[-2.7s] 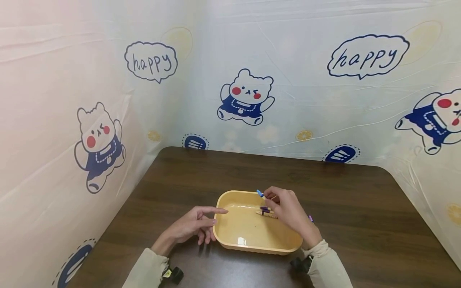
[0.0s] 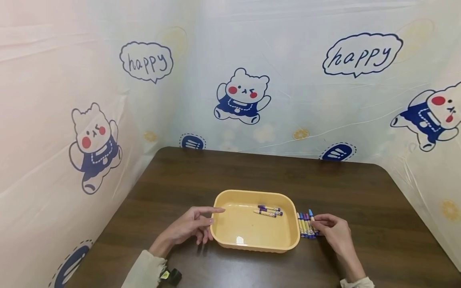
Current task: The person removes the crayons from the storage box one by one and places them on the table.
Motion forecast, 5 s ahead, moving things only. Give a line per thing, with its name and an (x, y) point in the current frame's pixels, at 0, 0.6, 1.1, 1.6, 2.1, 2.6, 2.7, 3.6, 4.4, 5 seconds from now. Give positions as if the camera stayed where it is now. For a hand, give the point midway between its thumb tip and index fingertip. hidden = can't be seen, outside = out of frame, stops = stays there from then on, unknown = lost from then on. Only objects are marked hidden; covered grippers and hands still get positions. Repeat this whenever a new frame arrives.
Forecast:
right hand: (306, 220) (307, 222) (309, 223) (310, 222) (309, 216) (295, 205) (288, 206) (253, 215) (257, 217) (257, 217)

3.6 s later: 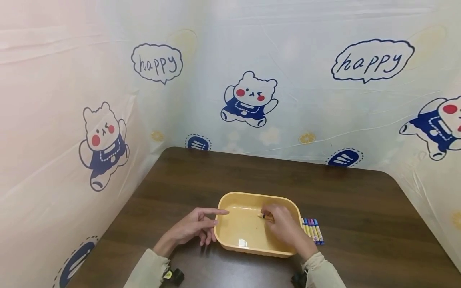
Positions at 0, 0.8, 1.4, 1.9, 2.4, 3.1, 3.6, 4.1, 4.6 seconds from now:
cream white crayon: (265, 218) (266, 218) (266, 218) (268, 209) (272, 205) (284, 207) (300, 208) (314, 211) (323, 219)
right hand: (258, 218) (261, 220) (261, 220) (260, 211) (264, 205) (277, 207) (294, 208) (308, 211) (317, 218)

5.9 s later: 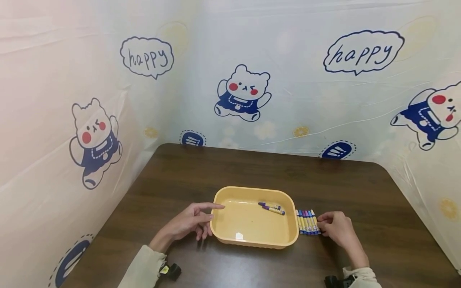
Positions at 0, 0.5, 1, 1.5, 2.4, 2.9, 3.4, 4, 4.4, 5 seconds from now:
purple crayon: (273, 210) (273, 210) (273, 210) (273, 210) (273, 210) (266, 213) (266, 209) (262, 211) (264, 209) (270, 205)
right hand: (312, 224) (312, 220) (295, 208) (278, 199) (262, 213) (263, 215) (257, 213) (256, 214) (255, 210) (261, 205)

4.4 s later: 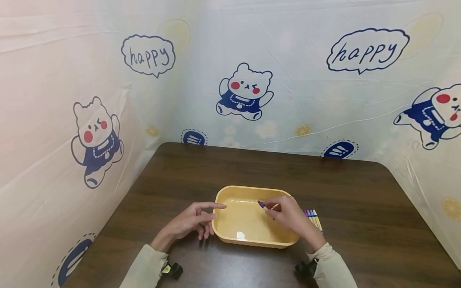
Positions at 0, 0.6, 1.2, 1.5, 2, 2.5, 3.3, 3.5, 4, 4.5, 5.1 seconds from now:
purple crayon: (267, 209) (273, 205) (296, 207) (310, 207) (321, 216) (321, 221) stops
right hand: (257, 210) (263, 205) (290, 205) (304, 205) (314, 214) (315, 219) (316, 220) (316, 220) (317, 222) (313, 216) (286, 201)

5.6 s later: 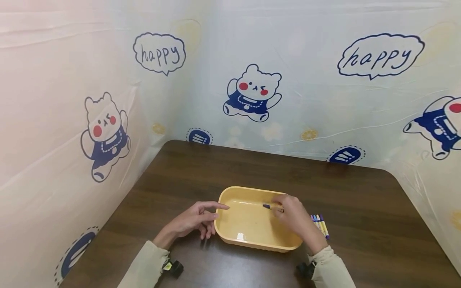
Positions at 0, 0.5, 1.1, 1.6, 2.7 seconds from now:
dark blue crayon: (273, 207) (272, 211) (270, 214) (274, 205) (295, 199)
right hand: (266, 207) (268, 214) (263, 214) (268, 208) (287, 200)

